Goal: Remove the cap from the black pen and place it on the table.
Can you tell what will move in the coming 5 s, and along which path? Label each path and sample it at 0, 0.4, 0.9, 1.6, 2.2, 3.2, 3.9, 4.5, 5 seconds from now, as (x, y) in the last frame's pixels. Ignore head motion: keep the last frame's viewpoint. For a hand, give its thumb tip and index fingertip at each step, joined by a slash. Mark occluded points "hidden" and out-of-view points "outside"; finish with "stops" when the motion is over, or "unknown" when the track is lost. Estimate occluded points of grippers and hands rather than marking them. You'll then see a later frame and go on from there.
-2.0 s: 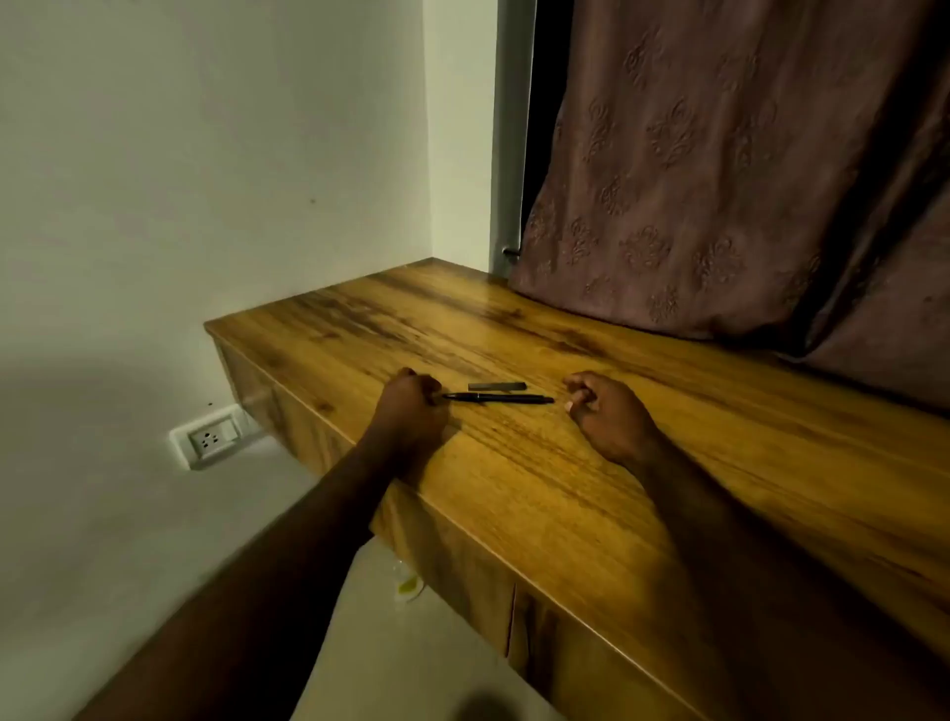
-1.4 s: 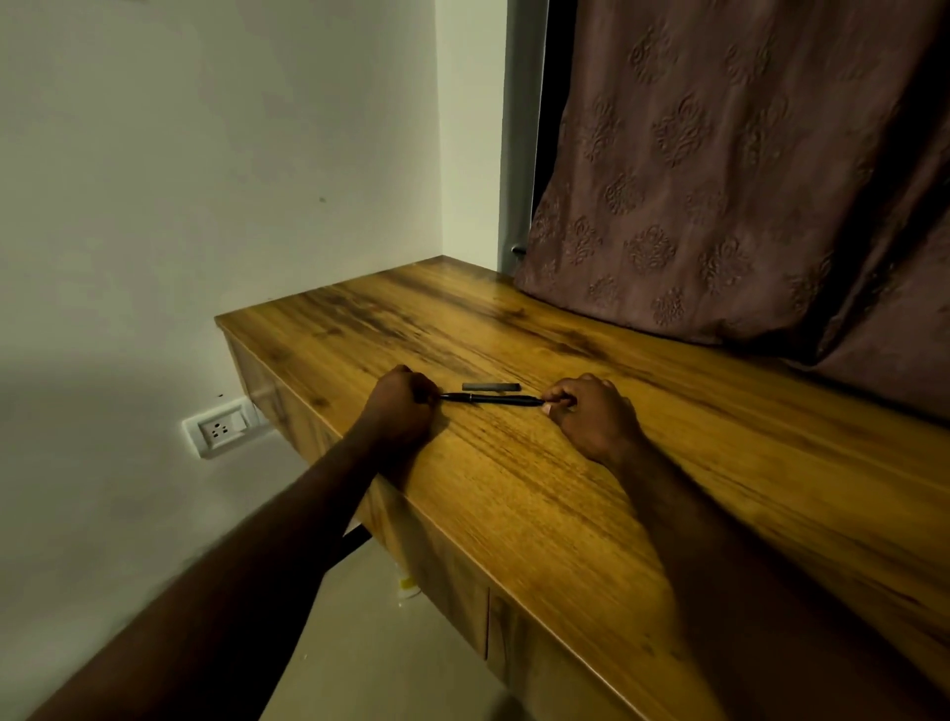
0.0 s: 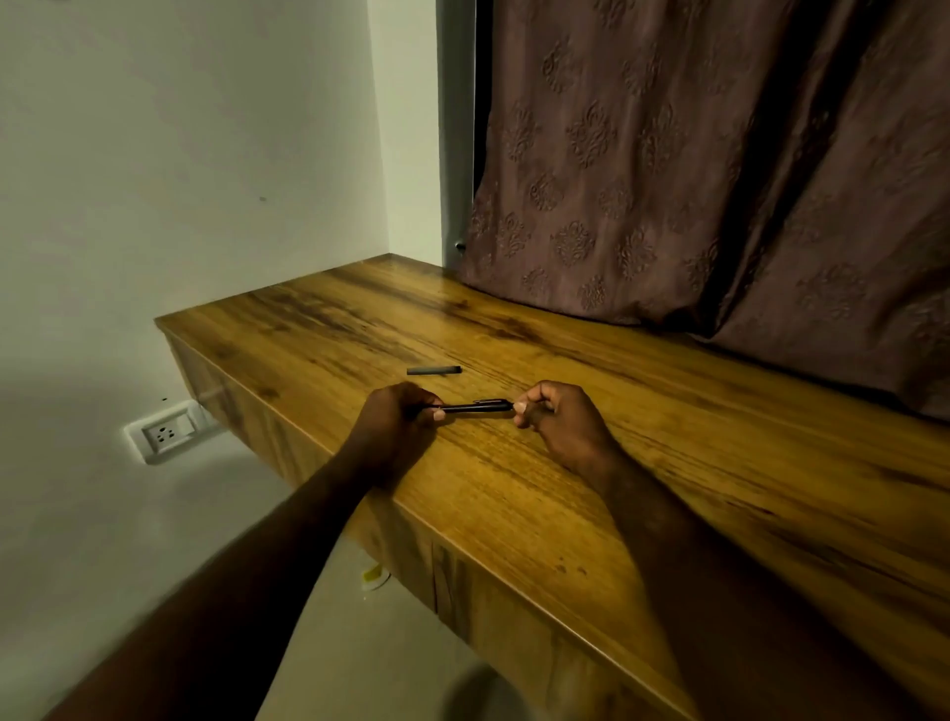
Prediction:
small black pen cap: (517, 404) (520, 397) (566, 390) (577, 401) stops
right hand: (518, 402)/(513, 407) (528, 395)/(521, 397) (575, 389)/(561, 381) (584, 405)/(586, 378) (525, 401)/(522, 398) (530, 400)/(523, 403) (612, 401)/(614, 410) (603, 414)/(600, 417) (595, 373)/(585, 370)

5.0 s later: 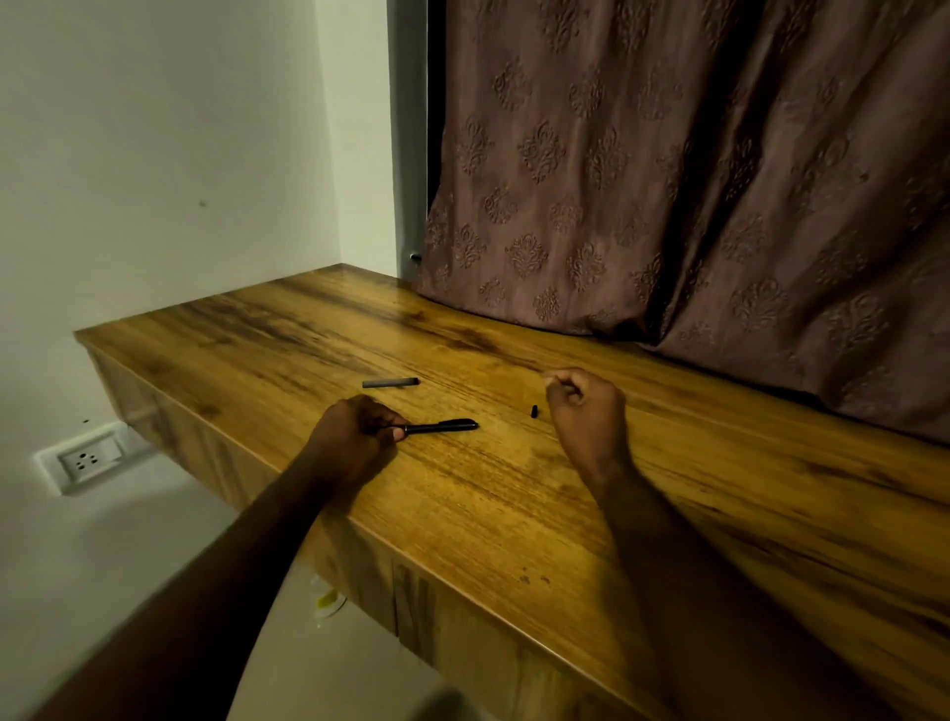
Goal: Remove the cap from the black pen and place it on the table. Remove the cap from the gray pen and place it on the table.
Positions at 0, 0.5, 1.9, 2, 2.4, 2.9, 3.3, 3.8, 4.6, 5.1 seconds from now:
black pen: (429, 428) (432, 428) (484, 449) stops
gray pen (lead tube): (389, 382) (389, 382) (437, 400) (453, 416) (468, 439) (457, 434) (457, 431) (459, 433) stops
black cap of gray pen: (416, 381) (416, 381) (455, 386) (473, 403) (488, 431) (498, 420) (533, 434) (535, 434) (526, 446) hidden
left hand: (399, 435)/(404, 427) (399, 437)/(402, 431) (412, 411)/(419, 411) (429, 423)/(434, 428) (456, 443)/(459, 442) (445, 443)/(445, 448) (448, 436)/(451, 439) (447, 440)/(453, 437) (447, 441)/(455, 435) (462, 440)/(463, 440)
right hand: (551, 381)/(542, 379) (475, 426)/(470, 418) (478, 390)/(480, 385) (479, 401)/(476, 399) (493, 429)/(488, 428) (508, 422)/(503, 422) (527, 444)/(516, 445) (538, 440)/(524, 436) (541, 443)/(522, 440) (502, 422)/(498, 430)

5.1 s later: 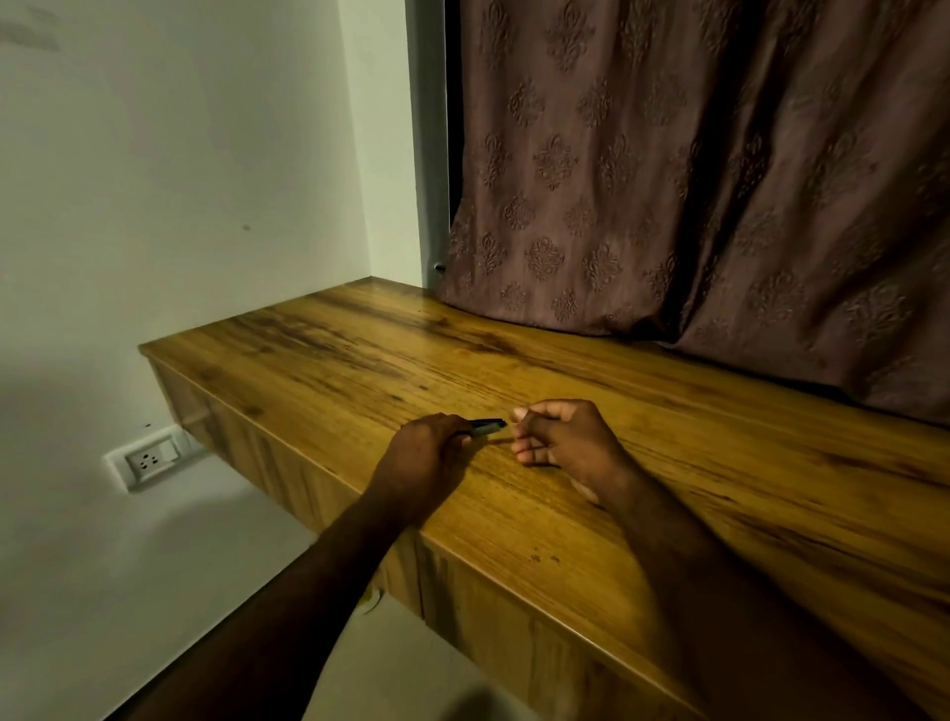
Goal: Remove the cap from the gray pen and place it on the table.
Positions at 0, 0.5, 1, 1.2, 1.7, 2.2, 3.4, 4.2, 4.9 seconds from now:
gray pen (lead tube): (481, 430) (487, 425) (495, 421) (498, 421) (499, 420) (495, 416) (498, 416) (511, 428) (496, 419)
left hand: (479, 432)/(481, 433) (483, 420)/(487, 423) (480, 415)/(488, 418) (485, 419)/(489, 421) (480, 417)/(484, 419) (485, 415)/(484, 400) (480, 412)/(484, 415) (495, 417)/(499, 418) (478, 419)/(482, 420)
right hand: (516, 415)/(513, 423) (504, 426)/(500, 429) (509, 418)/(503, 423) (510, 418)/(504, 423) (525, 402)/(506, 418) (511, 417)/(501, 422) (514, 412)/(502, 427) (512, 417)/(500, 424) (527, 396)/(511, 413)

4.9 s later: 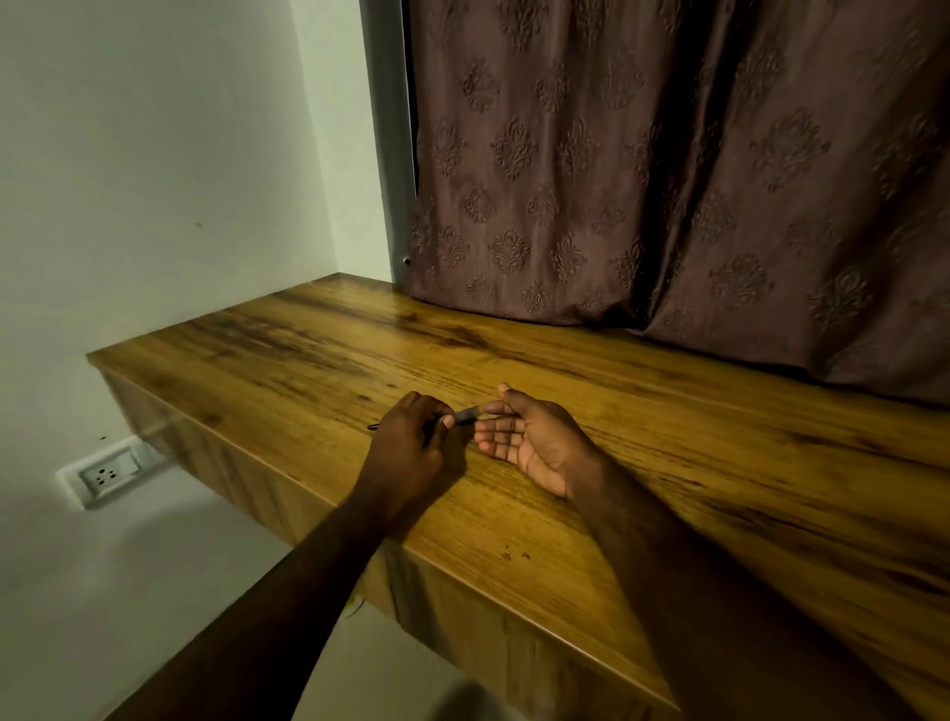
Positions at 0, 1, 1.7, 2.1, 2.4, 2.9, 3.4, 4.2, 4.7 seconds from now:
gray pen (lead tube): (465, 415) (456, 411) (443, 397) (454, 401) (458, 405) stops
thin pencil lead: hidden (487, 403) (522, 381) (506, 384) (501, 389) (493, 394) stops
left hand: (445, 417)/(450, 417) (433, 413)/(442, 412) (427, 404)/(433, 407) (439, 408)/(444, 410) (443, 411)/(451, 414) (446, 414)/(451, 413) (448, 415)/(454, 419) stops
right hand: (495, 390)/(479, 408) (503, 392)/(499, 404) (552, 376)/(542, 384) (536, 374)/(528, 386) (529, 376)/(522, 388) (514, 383)/(511, 396) (500, 385)/(498, 398) (509, 394)/(503, 395) (503, 395)/(496, 397)

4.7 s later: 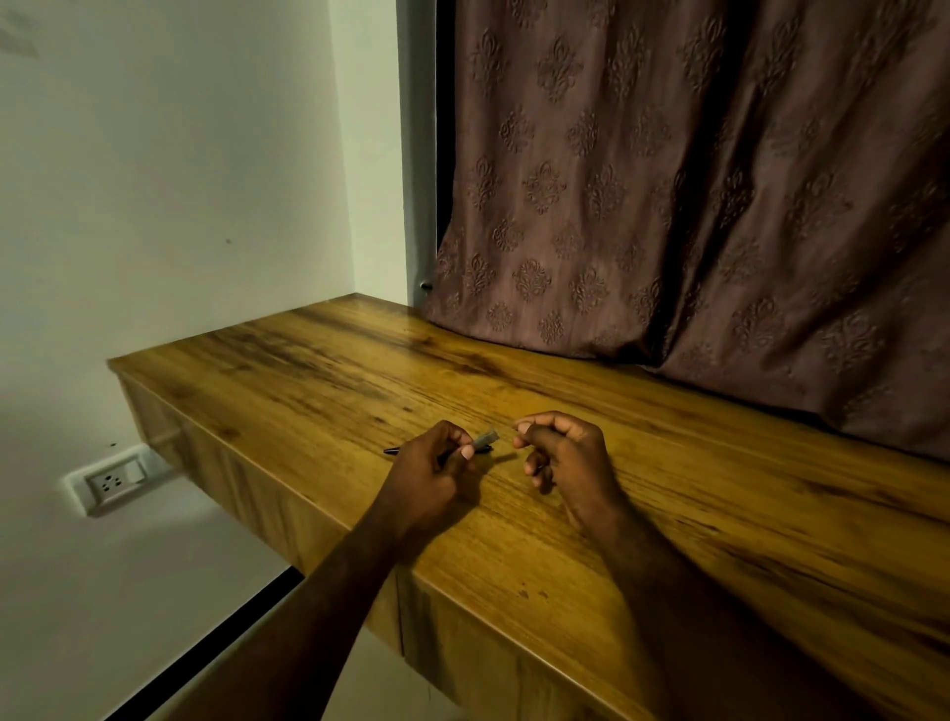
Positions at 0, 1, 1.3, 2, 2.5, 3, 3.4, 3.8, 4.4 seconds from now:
gray pen (lead tube): (482, 440) (467, 424) (468, 425) (469, 428) (469, 428) (477, 437) (482, 446) (485, 451) (486, 454)
black cap of gray pen: (531, 467) (531, 467) (531, 467) (531, 467) (531, 467) (525, 457) (520, 448) (507, 440) (503, 445)
right hand: (523, 427)/(516, 429) (601, 418)/(594, 419) (595, 431)/(591, 440) (563, 441)/(575, 449) (570, 444)/(576, 461) (522, 461)/(529, 456) (516, 451)/(515, 451) (513, 442)/(508, 431) (512, 445)/(503, 437)

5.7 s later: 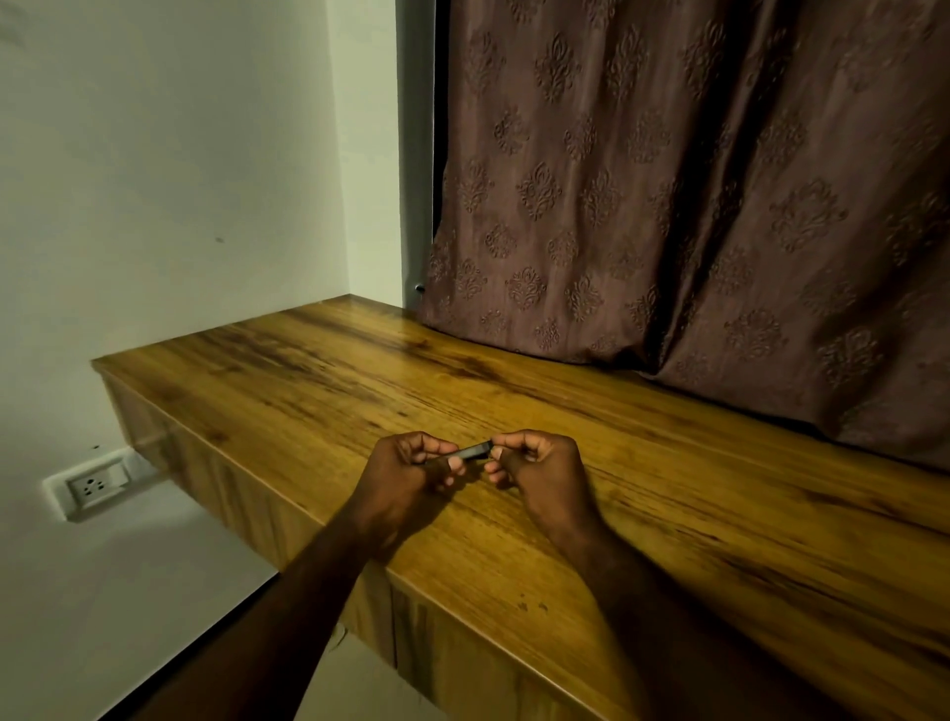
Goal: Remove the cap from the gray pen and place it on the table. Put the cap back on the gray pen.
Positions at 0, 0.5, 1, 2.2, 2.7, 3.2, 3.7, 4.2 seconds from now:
black pen: hidden hidden (435, 455) (433, 453) (438, 457) (449, 455) (460, 455) (444, 413)
gray pen (lead tube): (469, 453) (478, 459) (402, 425) (398, 425) (398, 425) (398, 425) (398, 425) hidden
black cap of gray pen: (488, 444) (488, 451) (410, 427) (426, 418) (426, 418) hidden hidden hidden
left hand: (457, 467)/(458, 456) (459, 474)/(454, 464) (384, 433)/(381, 431) (352, 382)/(366, 396) (408, 465)/(392, 493) (453, 461)/(447, 436) (451, 459)/(456, 453) (442, 426)/(440, 404)
right hand: (499, 450)/(490, 442) (495, 453)/(488, 445) (483, 451)/(477, 454) (482, 447)/(474, 453) (576, 406)/(558, 432) (548, 438)/(563, 448) (563, 440)/(573, 439) (512, 429)/(514, 437)

